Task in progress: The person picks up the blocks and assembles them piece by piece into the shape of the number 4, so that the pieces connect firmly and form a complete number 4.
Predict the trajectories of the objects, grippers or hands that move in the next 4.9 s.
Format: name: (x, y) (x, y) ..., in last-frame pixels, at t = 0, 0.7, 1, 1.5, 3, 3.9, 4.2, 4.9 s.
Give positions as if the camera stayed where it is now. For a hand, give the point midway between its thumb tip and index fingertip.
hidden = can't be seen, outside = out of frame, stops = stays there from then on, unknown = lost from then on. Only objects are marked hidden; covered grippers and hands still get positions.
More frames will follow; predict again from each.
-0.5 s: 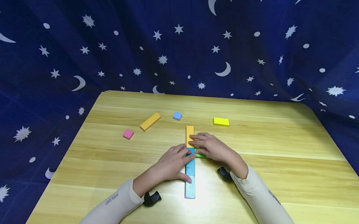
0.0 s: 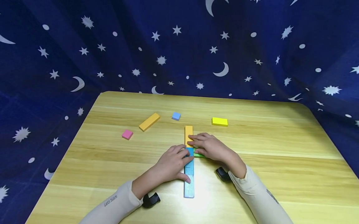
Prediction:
yellow rectangular block: (220, 121) (220, 121) (220, 121) (220, 121) (220, 121) (201, 118) (186, 118) (170, 141)
left hand: (197, 172) (196, 173) (195, 173) (191, 174) (220, 122) (198, 121) (182, 121) (167, 143)
right hand: (195, 149) (194, 151) (194, 153) (193, 155) (193, 157) (193, 157) stops

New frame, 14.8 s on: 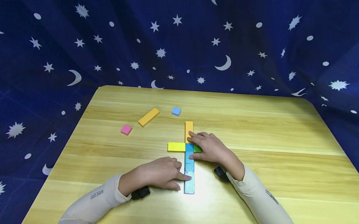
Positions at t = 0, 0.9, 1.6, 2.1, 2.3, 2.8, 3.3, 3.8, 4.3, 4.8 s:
small pink square block: (126, 129) hidden (134, 135) (151, 142) (153, 142) (159, 144) stops
left hand: (190, 186) (146, 128) (139, 136) (156, 144) (157, 146) (163, 147) (164, 148) (163, 148) (163, 148) (163, 142)

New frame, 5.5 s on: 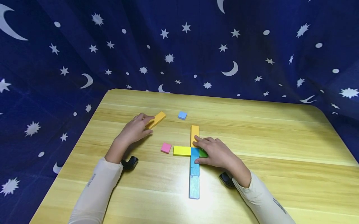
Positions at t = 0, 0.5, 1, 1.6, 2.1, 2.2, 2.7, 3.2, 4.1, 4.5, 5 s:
long orange block: (156, 120) (156, 120) (161, 122) (171, 128) (173, 130) (173, 130) (173, 130) (173, 129) (175, 132) stops
left hand: (156, 125) (155, 127) (160, 129) (166, 137) (171, 144) (173, 144) (174, 142) (174, 142) (175, 144) stops

